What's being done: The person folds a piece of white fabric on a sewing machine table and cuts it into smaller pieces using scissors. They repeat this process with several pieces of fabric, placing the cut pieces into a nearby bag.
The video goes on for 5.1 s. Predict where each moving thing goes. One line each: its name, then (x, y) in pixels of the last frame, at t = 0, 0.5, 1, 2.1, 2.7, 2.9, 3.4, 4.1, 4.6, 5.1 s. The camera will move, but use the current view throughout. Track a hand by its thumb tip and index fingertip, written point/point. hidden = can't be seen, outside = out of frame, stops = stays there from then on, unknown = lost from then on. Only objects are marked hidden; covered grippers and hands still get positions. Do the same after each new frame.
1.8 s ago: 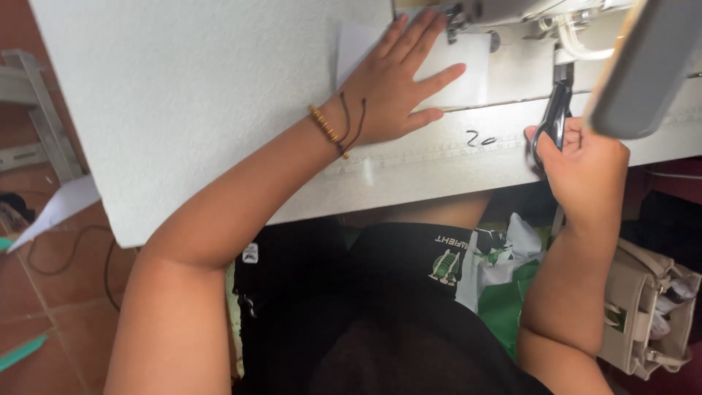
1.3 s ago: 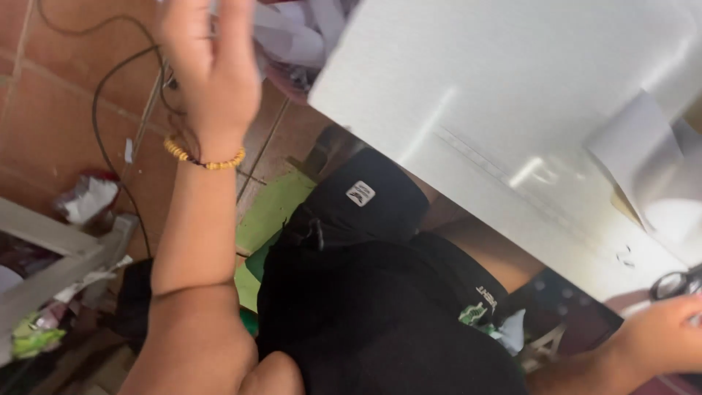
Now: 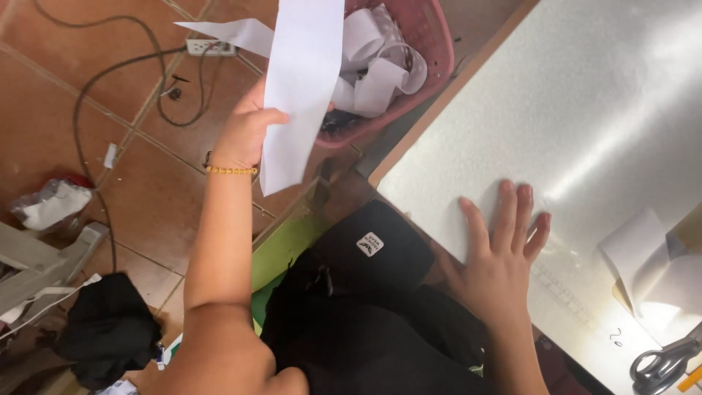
short white fabric strip: (301, 93) (325, 86) (301, 116) stops
long white fabric strip with dark thread: (378, 86) (378, 86) (382, 73) (503, 126) outside outside outside outside outside (611, 303)
left hand: (287, 117)/(299, 67) (319, 99)/(314, 77) (388, 79)/(357, 50) (459, 187)/(507, 157) outside outside outside outside outside (592, 37)/outside
right hand: (430, 238)/(461, 201) (427, 242)/(459, 206) (437, 237)/(469, 209) (573, 278)/(569, 241) outside outside outside (573, 373)/(601, 327) (505, 346)/(491, 326) (514, 348)/(523, 340)

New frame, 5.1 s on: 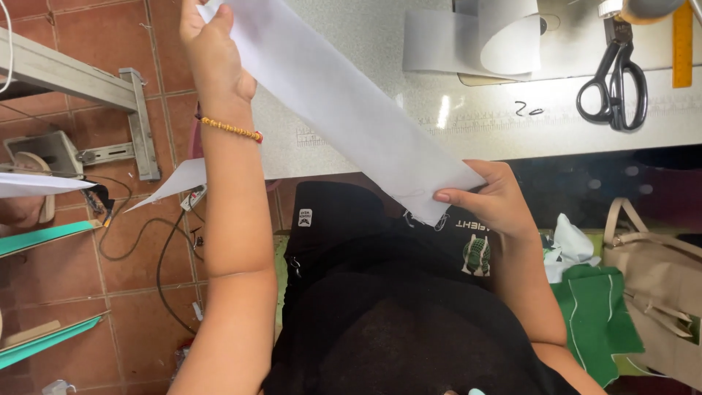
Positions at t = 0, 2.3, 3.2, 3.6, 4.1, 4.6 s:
long white fabric strip with dark thread: (340, 110) hidden (430, 94) (459, 129) (465, 94) (426, 81)
right hand: (438, 196)/(443, 185) (621, 190)/(625, 224) (438, 159)/(429, 144) (484, 170)/(479, 131) (521, 31)/(498, 27) (470, 7)/(467, 35)

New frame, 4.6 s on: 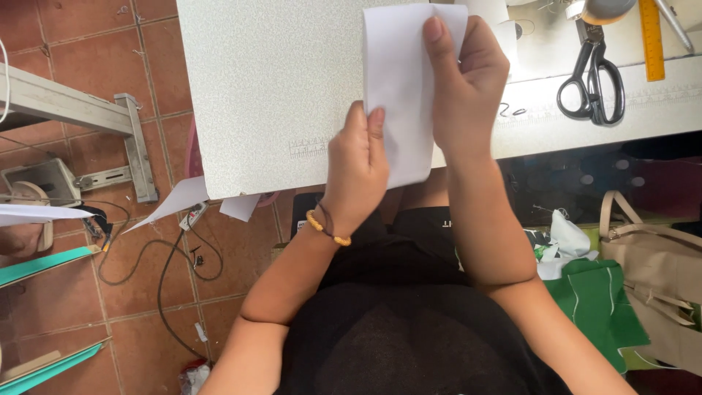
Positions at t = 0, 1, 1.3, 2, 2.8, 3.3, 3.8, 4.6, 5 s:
long white fabric strip with dark thread: (401, 93) (399, 94) (401, 90) (394, 92) (389, 80) (402, 80) (399, 75) (391, 84) (353, 145)
left hand: (379, 117)/(378, 133) (381, 121)/(356, 98) (384, 127)/(373, 122) (366, 133)/(318, 161) (316, 115)/(316, 100) (327, 124)/(317, 119) (329, 128)/(319, 114) (313, 131)/(306, 128) (303, 142)/(301, 143)
right hand: (434, 24)/(435, 49) (455, 11)/(468, 65) (458, 14)/(451, 49) (440, 31)/(430, 46) (475, 28)/(451, 8) (488, 30)/(464, 9) (483, 33)/(465, 4) (468, 50)/(451, 32) (403, 111)/(403, 103)

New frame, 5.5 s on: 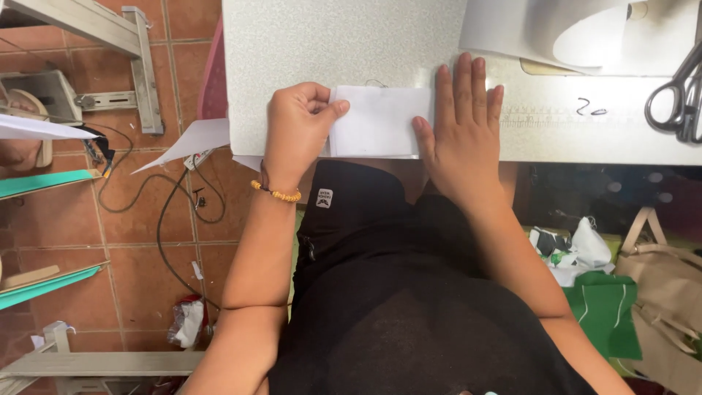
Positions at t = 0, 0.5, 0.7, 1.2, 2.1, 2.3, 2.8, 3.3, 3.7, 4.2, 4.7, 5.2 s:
black tailor's scissors: (680, 93) (680, 93) (680, 93) (680, 93) (680, 93) (680, 93) (695, 78) (580, 268) (522, 242) (504, 195) (497, 201) (511, 189)
long white fabric strip with dark thread: (384, 121) (384, 118) (381, 116) (401, 119) (394, 121) (395, 121) (385, 128) (399, 133) (403, 130) (403, 122) stops
left hand: (346, 102)/(340, 108) (344, 103)/(337, 102) (402, 116)/(417, 75) (436, 135)/(436, 84) (462, 168)/(480, 113) (460, 166)/(471, 109) (453, 153)/(462, 105) (471, 136)/(470, 93) (475, 136)/(471, 90) (468, 166)/(468, 94) (467, 159)/(469, 93) (450, 154)/(469, 99)
right hand: (416, 116)/(443, 67) (389, 132)/(417, 74) (393, 129)/(418, 71) (426, 148)/(454, 89) (434, 167)/(466, 97) (474, 180)/(496, 117) (677, 111)/outside (598, 306)/(561, 302) (573, 284)/(522, 298) (562, 235)/(491, 253) (534, 242)/(506, 265) (536, 233)/(515, 252)

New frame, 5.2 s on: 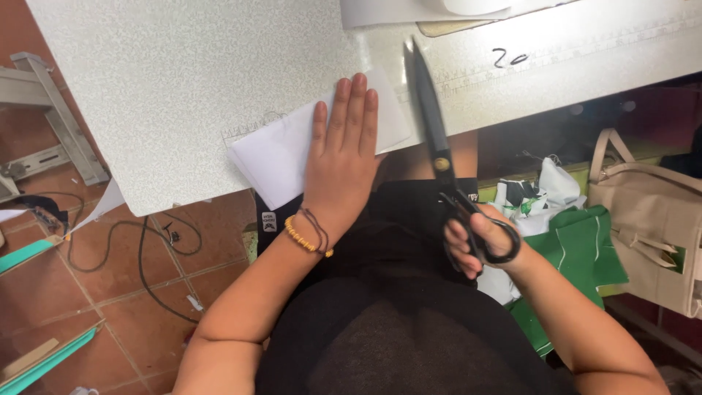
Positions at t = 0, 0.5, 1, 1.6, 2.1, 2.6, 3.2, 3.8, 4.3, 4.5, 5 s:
black tailor's scissors: (445, 176) (643, 39) outside outside stops
long white fabric strip with dark thread: (311, 137) (507, 88) (446, 29) outside outside outside stops
long white fabric strip: hidden hidden hidden hidden hidden hidden (219, 95) (133, 92) (150, 195) (186, 188) (273, 140)
left hand: (376, 152)/(372, 94) (517, 177)/(549, 142) (451, 44)/outside (452, 80)/outside (444, 37)/outside unknown
right hand: (479, 218)/(467, 237) (601, 77)/(631, 110) outside outside outside (282, 183)/(259, 146) (214, 192)/(163, 131) (224, 192)/(189, 133) (193, 144)/(202, 130) (217, 177)/(245, 182) (313, 169)/(326, 169)

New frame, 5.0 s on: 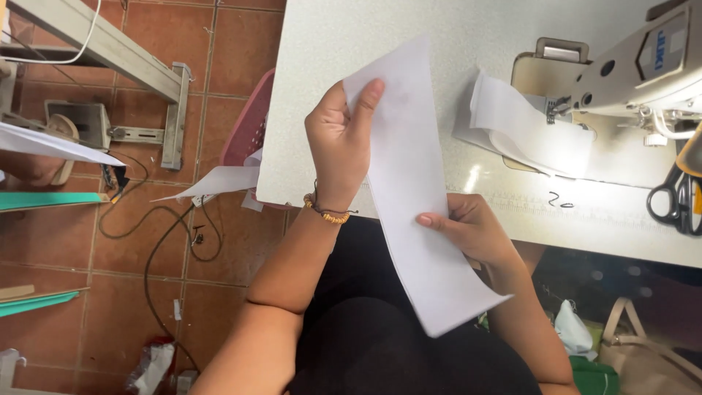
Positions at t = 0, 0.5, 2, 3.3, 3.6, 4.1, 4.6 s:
long white fabric strip: (408, 187) (405, 175) (447, 160) (410, 159) (390, 174) (399, 170) (401, 170)
left hand: (373, 82)/(380, 90) (364, 82)/(370, 74) (410, 104)/(435, 97) (417, 176)/(417, 136) (412, 185)/(418, 144) (418, 186)/(421, 141) (416, 185)/(416, 138)
right hand: (413, 218)/(417, 223) (419, 209)/(416, 212) (445, 156)/(449, 154) (441, 156)/(444, 144) (410, 165)/(428, 130) (413, 218)/(444, 162) (405, 212)/(440, 151)

